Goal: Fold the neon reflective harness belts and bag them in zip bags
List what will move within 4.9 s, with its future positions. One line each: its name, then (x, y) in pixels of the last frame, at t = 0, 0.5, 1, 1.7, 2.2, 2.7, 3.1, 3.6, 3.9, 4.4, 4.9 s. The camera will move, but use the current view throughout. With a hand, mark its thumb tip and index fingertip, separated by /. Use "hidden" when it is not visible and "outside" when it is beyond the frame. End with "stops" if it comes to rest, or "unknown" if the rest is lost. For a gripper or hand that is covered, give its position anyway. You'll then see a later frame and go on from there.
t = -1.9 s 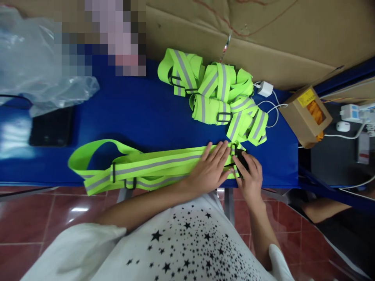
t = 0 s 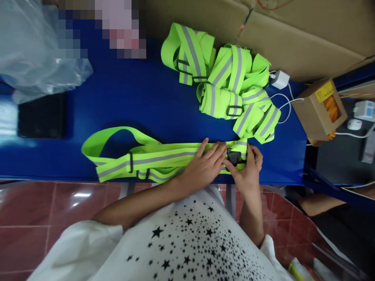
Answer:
neon reflective harness belt: (169, 159) (182, 160) (175, 158) (197, 153) (207, 152) (217, 152) (207, 146) (201, 151) (206, 153) (207, 154) (211, 158)
left hand: (223, 165)/(228, 149) (222, 162)/(226, 144) (218, 165)/(216, 142) (215, 168)/(219, 148) (210, 165)/(211, 139) (215, 155)/(217, 136) (209, 158)/(208, 135) (198, 170)/(197, 144) (194, 175)/(198, 156) (203, 185)/(208, 158) (197, 186)/(207, 164)
right hand: (226, 159)/(246, 142) (241, 156)/(241, 138) (223, 159)/(225, 145) (233, 155)/(232, 144) (217, 154)/(233, 140) (230, 149)/(238, 135) (207, 152)/(215, 128) (205, 152)/(211, 132) (200, 153)/(209, 136) (212, 153)/(206, 132) (215, 155)/(216, 139)

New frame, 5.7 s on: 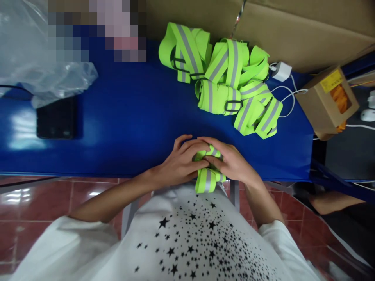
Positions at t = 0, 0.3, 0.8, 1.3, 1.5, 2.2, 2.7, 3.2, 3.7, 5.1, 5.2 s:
neon reflective harness belt: (208, 167) (208, 155) (204, 153) (197, 151) (193, 149) (199, 153) (219, 154) (233, 147) (238, 141) (210, 152) (210, 153)
clear zip bag: hidden hidden hidden hidden hidden hidden hidden (169, 133) (179, 140) (177, 144) (178, 145)
bunch of clear zip bags: (40, 59) (40, 59) (40, 59) (40, 59) (40, 59) (40, 59) (23, 40) (44, 53) stops
left hand: (204, 165)/(208, 165) (204, 159)/(204, 135) (212, 163)/(200, 134) (208, 161)/(198, 135) (203, 162)/(194, 134) (193, 161)/(191, 128) (13, 37)/(28, 34) (171, 160)/(176, 142) (206, 161)/(208, 122) (210, 162)/(215, 132) (212, 161)/(217, 133)
right hand: (207, 157)/(196, 137) (216, 169)/(208, 131) (214, 141)/(214, 134) (210, 143)/(205, 135) (196, 161)/(197, 131) (201, 152)/(204, 143) (220, 151)/(223, 142) (236, 142)/(237, 134) (245, 137)/(240, 128) (221, 131)/(217, 139) (219, 127)/(219, 133)

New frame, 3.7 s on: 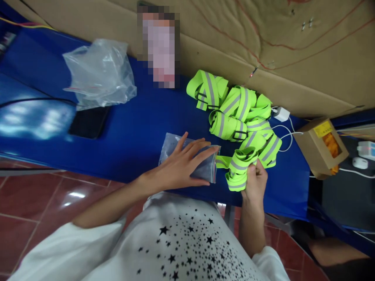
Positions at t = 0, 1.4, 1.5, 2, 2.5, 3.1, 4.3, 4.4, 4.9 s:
neon reflective harness belt: (240, 168) (214, 174) (214, 175) (211, 163) (176, 163) (185, 169) (189, 161) (189, 161) (190, 165)
left hand: (209, 182)/(217, 148) (212, 183)/(221, 157) (214, 183)/(222, 158) (214, 175)/(216, 145) (216, 178)/(222, 153) (204, 160)/(213, 146) (199, 125)/(205, 135) (199, 125)/(205, 133) (202, 134)/(207, 137)
right hand: (247, 165)/(243, 156) (227, 157)/(222, 164) (226, 153)/(225, 158) (222, 170)/(225, 163) (216, 178)/(204, 180) (213, 166)/(211, 157) (223, 144)/(219, 150) (224, 145)/(219, 150) (223, 150)/(223, 151)

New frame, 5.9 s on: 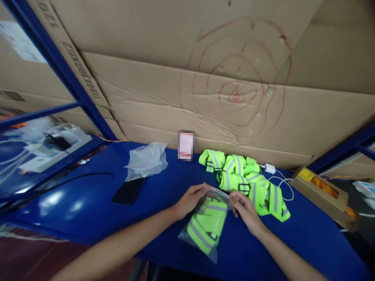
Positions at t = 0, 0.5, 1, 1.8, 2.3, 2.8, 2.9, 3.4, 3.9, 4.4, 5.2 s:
neon reflective harness belt: (208, 223) (210, 223) (208, 223) (208, 231) (208, 237) (207, 242) (208, 243) (220, 224) (219, 222) (220, 219) (203, 217)
clear zip bag: (207, 221) (208, 220) (206, 221) (208, 229) (207, 236) (207, 241) (208, 242) (222, 222) (221, 219) (221, 215) (203, 213)
bunch of clear zip bags: (146, 161) (146, 161) (146, 161) (146, 161) (146, 161) (146, 161) (146, 161) (146, 161) (146, 161) (146, 161) (125, 145)
left hand: (209, 185)/(216, 191) (218, 188)/(219, 193) (215, 188)/(218, 192) (216, 192)/(218, 200) (218, 196)/(219, 201) (222, 205)/(221, 209) (223, 207)/(221, 210) (223, 220)/(224, 205) (223, 215)/(223, 204) (221, 208)/(222, 199) (123, 163)/(116, 154)
right hand: (229, 196)/(229, 202) (229, 196)/(228, 202) (228, 200)/(232, 208) (227, 202)/(229, 211) (223, 209)/(226, 214) (222, 210)/(224, 215) (223, 209)/(224, 215) (235, 197)/(237, 204) (235, 194)/(238, 201) (237, 192)/(239, 201) (213, 227)/(210, 204)

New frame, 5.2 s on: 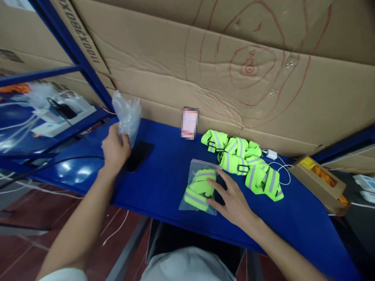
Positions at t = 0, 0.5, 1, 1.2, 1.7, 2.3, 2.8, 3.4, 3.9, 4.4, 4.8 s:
neon reflective harness belt: (200, 190) (166, 151) (158, 138) stops
clear zip bag: (200, 187) (166, 151) (160, 137) stops
bunch of clear zip bags: (127, 117) (59, 120) (102, 126) (144, 132) (145, 136) (150, 137) (145, 138) stops
clear zip bag: hidden hidden (161, 158) (173, 159) (206, 191) (209, 194) (207, 180) (180, 173) (176, 167) stops
neon reflective harness belt: (234, 164) (234, 164) (234, 164) (234, 164) (234, 164) (234, 164) (234, 164) (230, 167) (227, 178) stops
left hand: (126, 134)/(119, 124) (92, 172)/(48, 165) (119, 159)/(103, 150) (143, 161)/(138, 147) (142, 150)/(145, 136) (156, 155)/(146, 135) (212, 203)/(215, 174) (201, 183)/(204, 168) (220, 177)/(220, 158) (216, 171)/(211, 168) (215, 170)/(211, 167)
right hand: (209, 198)/(208, 179) (169, 154)/(169, 147) (186, 141)/(174, 146) (201, 156)/(189, 158) (230, 178)/(222, 180) (232, 176)/(221, 180) (232, 180)/(220, 176) (222, 174)/(225, 158) (239, 164)/(227, 166) (234, 167)/(227, 166) (235, 167)/(230, 165)

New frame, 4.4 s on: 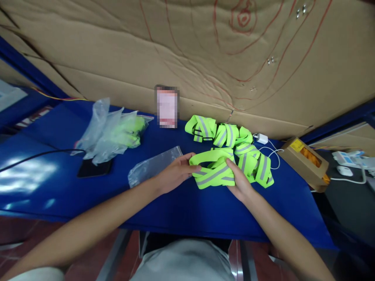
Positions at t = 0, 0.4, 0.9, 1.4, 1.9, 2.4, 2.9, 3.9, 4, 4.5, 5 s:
neon reflective harness belt: (214, 169) (216, 169) (216, 170) (215, 175) (217, 175) (220, 169) (222, 176) (220, 169) (220, 170) (221, 172) (222, 179)
left hand: (204, 169)/(198, 164) (203, 166)/(198, 161) (202, 169)/(198, 172) (207, 167)/(203, 170) (212, 171)/(212, 162) (205, 173)/(217, 155) (212, 182)/(221, 159) (215, 184)/(220, 153) (213, 181)/(217, 152) (217, 180)/(215, 151) (230, 222)/(221, 153)
right hand: (225, 159)/(217, 158) (226, 160)/(220, 157) (227, 160)/(222, 155) (223, 169)/(218, 159) (224, 165)/(220, 160) (227, 162)/(219, 159) (228, 159)/(216, 162) (231, 160)/(224, 154) (229, 163)/(223, 155) (230, 164)/(219, 160) (231, 169)/(217, 163)

